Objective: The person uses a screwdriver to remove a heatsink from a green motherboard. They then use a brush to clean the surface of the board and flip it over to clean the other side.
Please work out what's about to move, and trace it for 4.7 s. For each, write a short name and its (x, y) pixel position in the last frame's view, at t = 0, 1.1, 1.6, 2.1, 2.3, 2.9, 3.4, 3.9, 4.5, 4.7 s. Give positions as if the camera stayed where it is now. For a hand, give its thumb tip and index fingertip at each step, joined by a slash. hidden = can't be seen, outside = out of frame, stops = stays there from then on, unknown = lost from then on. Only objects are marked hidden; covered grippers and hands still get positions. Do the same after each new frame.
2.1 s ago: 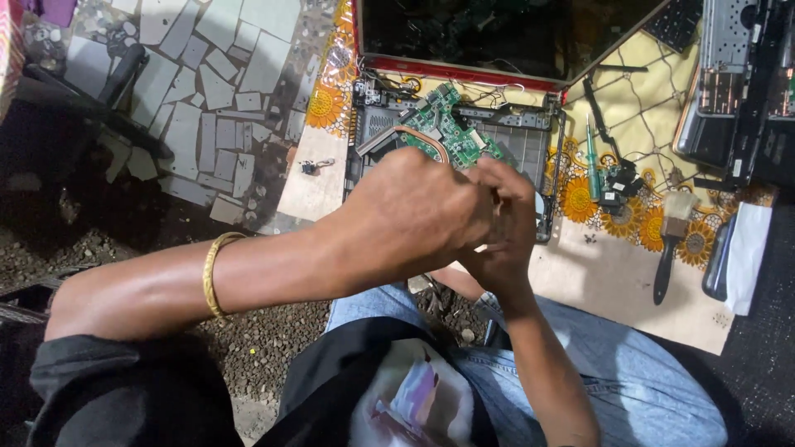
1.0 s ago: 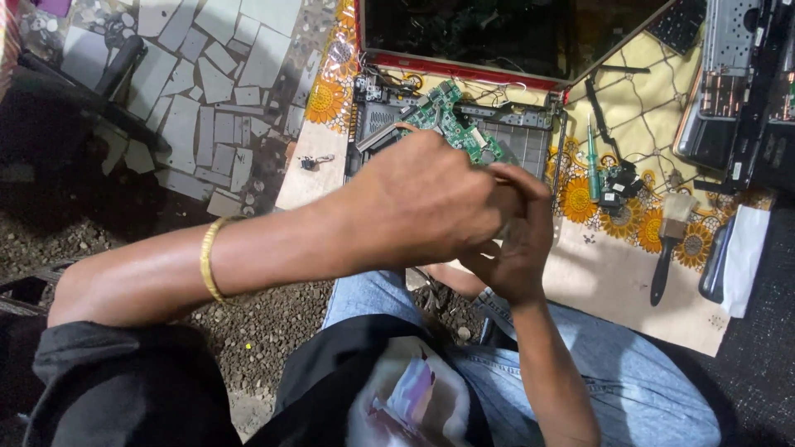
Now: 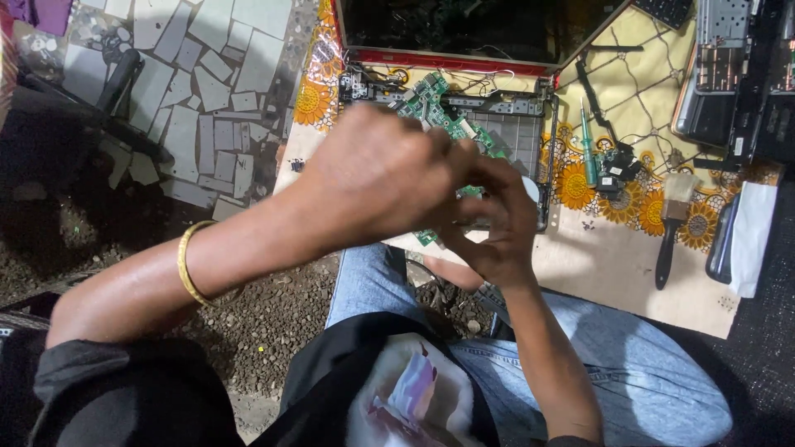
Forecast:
green motherboard: (447, 127) (447, 127) (447, 127) (447, 127) (447, 127) (447, 127) (463, 152) (471, 148) (468, 150) (458, 152)
heatsink with copper heat pipe: hidden (413, 127) (380, 119) (484, 204) (514, 209) (627, 231) (653, 244) (667, 239) stops
blue-handled screwdriver: hidden (471, 212) (490, 224) (526, 234) (544, 246) (594, 291) (599, 302) (604, 300) (639, 294) (644, 217)
left hand: (502, 220)/(441, 161) (423, 199)/(410, 171) (387, 200)/(381, 174) (438, 268)/(445, 252) (453, 268)/(463, 253) (475, 253)/(484, 221) (423, 214)/(421, 200) (424, 207)/(423, 197) (418, 210)/(416, 199) (429, 237)/(417, 177)
right hand: (434, 216)/(467, 162) (454, 195)/(470, 176) (482, 191)/(483, 174) (487, 229)/(491, 223) (503, 240)/(512, 232) (588, 263)/(593, 268) (601, 270)/(602, 283) (602, 268)/(607, 281) (630, 259)/(649, 259) (610, 219)/(623, 202)

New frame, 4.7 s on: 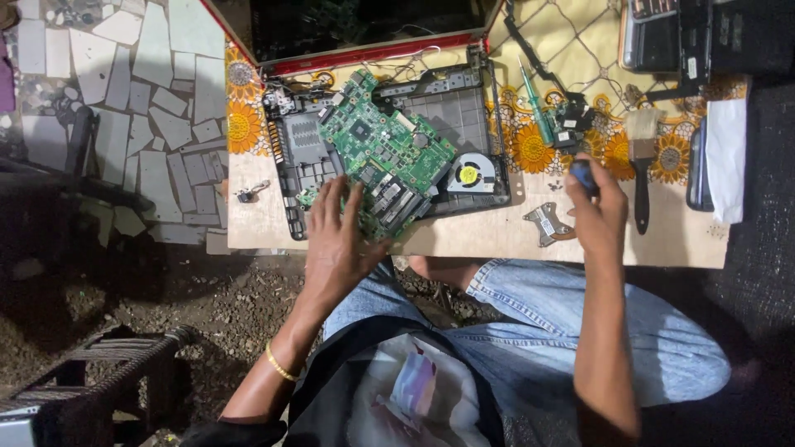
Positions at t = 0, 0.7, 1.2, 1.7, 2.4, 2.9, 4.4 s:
green motherboard: (379, 156) (383, 155) (378, 160) (432, 162) (466, 164) (460, 164) (439, 203)
blue-handled screwdriver: (583, 180) (553, 194) (565, 232) stops
left hand: (391, 239)/(361, 183) (396, 256)/(375, 184) (286, 265)/(358, 198) (325, 243)/(392, 219) (439, 224)/(426, 206) (425, 222)/(425, 206) (332, 205)/(328, 172)
right hand: (570, 178)/(580, 157) (535, 177)/(554, 160) (550, 158)/(549, 151) (444, 192)/(448, 221) (451, 196)/(435, 228) (442, 205)/(434, 226) (441, 244)/(435, 251)

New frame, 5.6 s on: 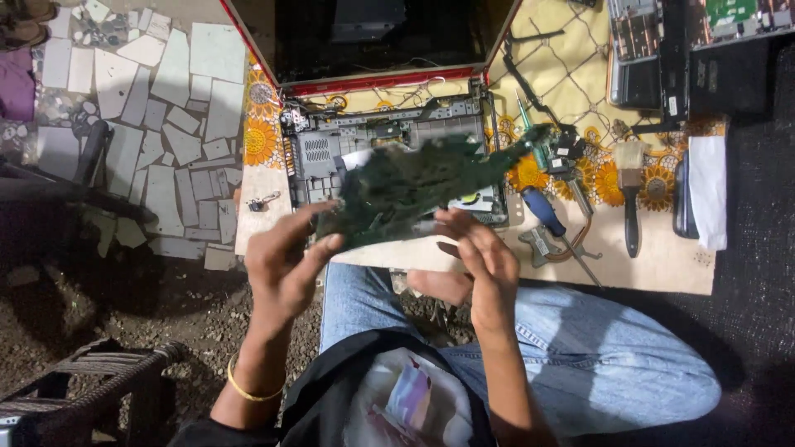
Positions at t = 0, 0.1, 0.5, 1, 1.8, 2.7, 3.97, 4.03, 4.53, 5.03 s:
green motherboard: (416, 189) (436, 204) (457, 210) (472, 209) (470, 214) (480, 228) (475, 325) (473, 328) (479, 338) (457, 336)
left hand: (335, 232)/(334, 204) (355, 249)/(363, 237) (412, 289)/(431, 276) (446, 292)/(451, 247) (427, 293)/(447, 246) (384, 245)/(380, 210) (544, 240)/(548, 221) (573, 243)/(577, 234) (660, 237)/(652, 223) (672, 266)/(705, 270)
right hand: (459, 237)/(453, 212) (504, 258)/(473, 215) (515, 261)/(508, 227) (505, 272)/(506, 253) (501, 291)/(504, 295) (505, 303)/(511, 287) (495, 355)/(507, 323) (495, 356)/(511, 326) (498, 339)/(510, 333) (490, 323)/(501, 315)

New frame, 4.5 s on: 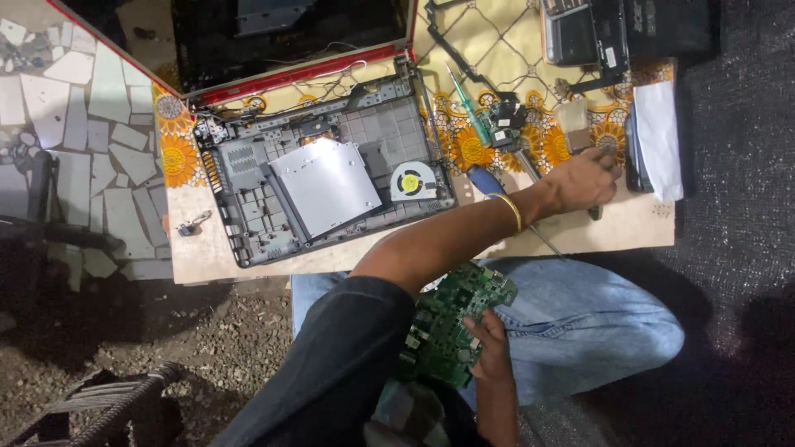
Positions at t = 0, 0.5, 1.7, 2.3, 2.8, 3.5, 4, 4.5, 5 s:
green motherboard: (453, 320) (430, 323) (365, 174) (357, 188) (358, 186) (366, 176) (382, 168) (403, 165) (404, 164)
black-handled paintbrush: (584, 151) hidden (271, 257) (284, 290) (327, 282) (305, 276) (268, 267) (281, 290) (253, 283)
left hand: (617, 194)/(610, 179) (620, 230)/(651, 231) (275, 316)/(273, 311) (296, 314)/(295, 317) (336, 308)/(332, 318) (311, 327)/(326, 304) (279, 294)/(285, 298) (279, 313)/(288, 313) (270, 325)/(286, 302)
right hand: (471, 320)/(485, 310) (460, 306)/(473, 294) (429, 164)/(416, 170) (413, 176)/(410, 173) (417, 163)/(413, 155) (429, 164)/(422, 154) (450, 168)/(455, 151) (469, 175)/(480, 153) (449, 178)/(459, 204)

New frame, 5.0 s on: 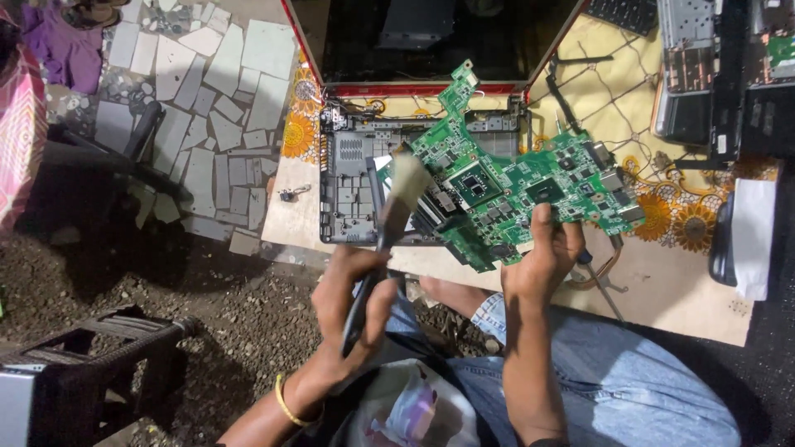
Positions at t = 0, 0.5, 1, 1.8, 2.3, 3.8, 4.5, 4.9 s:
green motherboard: (503, 189) (496, 188) (501, 190) (492, 194) (488, 198) (759, 201) (645, 225) (611, 206)
black-handled paintbrush: (384, 246) (397, 274) (402, 300) (382, 349) (391, 353) (423, 173) (435, 196) (435, 196)
left hand: (384, 286)/(393, 274) (398, 279)/(403, 277) (409, 282)/(413, 292) (422, 315)/(387, 338) (432, 321)/(392, 343) (463, 220)/(455, 198) (603, 156)/(598, 144) (560, 133)/(562, 127)
right hand: (544, 212)/(546, 238) (539, 204)/(535, 219) (542, 205)/(537, 217) (536, 201)/(534, 200) (537, 221)/(526, 206) (776, 252)/(767, 224) (701, 247)/(716, 221) (673, 237)/(679, 228)

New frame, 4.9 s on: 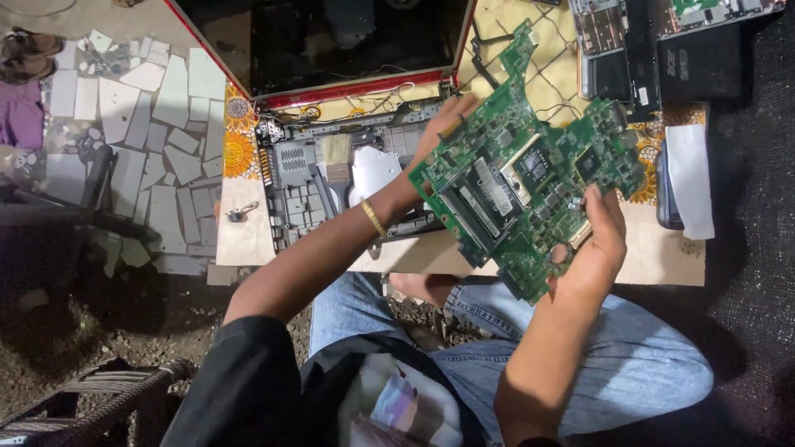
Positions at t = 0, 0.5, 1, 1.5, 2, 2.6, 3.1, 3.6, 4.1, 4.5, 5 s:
green motherboard: (540, 174) (541, 175) (521, 182) (517, 187) (511, 188) (504, 195) (492, 199) (478, 202) (472, 200) (493, 200) (373, 251)
green tester screwdriver: hidden (290, 103) (396, 251) (402, 244) (406, 243) (403, 256) (397, 268) (390, 273) (371, 274) (171, 196) (263, 143)
left hand: (485, 111)/(486, 105) (295, 103)/(290, 98) (389, 273)/(411, 250) (394, 254)/(412, 240) (418, 245)/(416, 234) (417, 258)/(415, 246) (416, 264)/(398, 257) (409, 258)/(379, 278) (404, 256)/(403, 250) (218, 255)/(239, 224) (274, 168)/(280, 154)
right hand: (598, 194)/(605, 184) (572, 199)/(570, 199) (544, 219)/(558, 210) (546, 217)/(558, 235) (544, 221)/(556, 244) (537, 221)/(546, 270) (528, 230)/(537, 277) (517, 229)/(528, 277) (506, 224)/(517, 265) (515, 247)/(538, 251) (426, 305)/(387, 309)

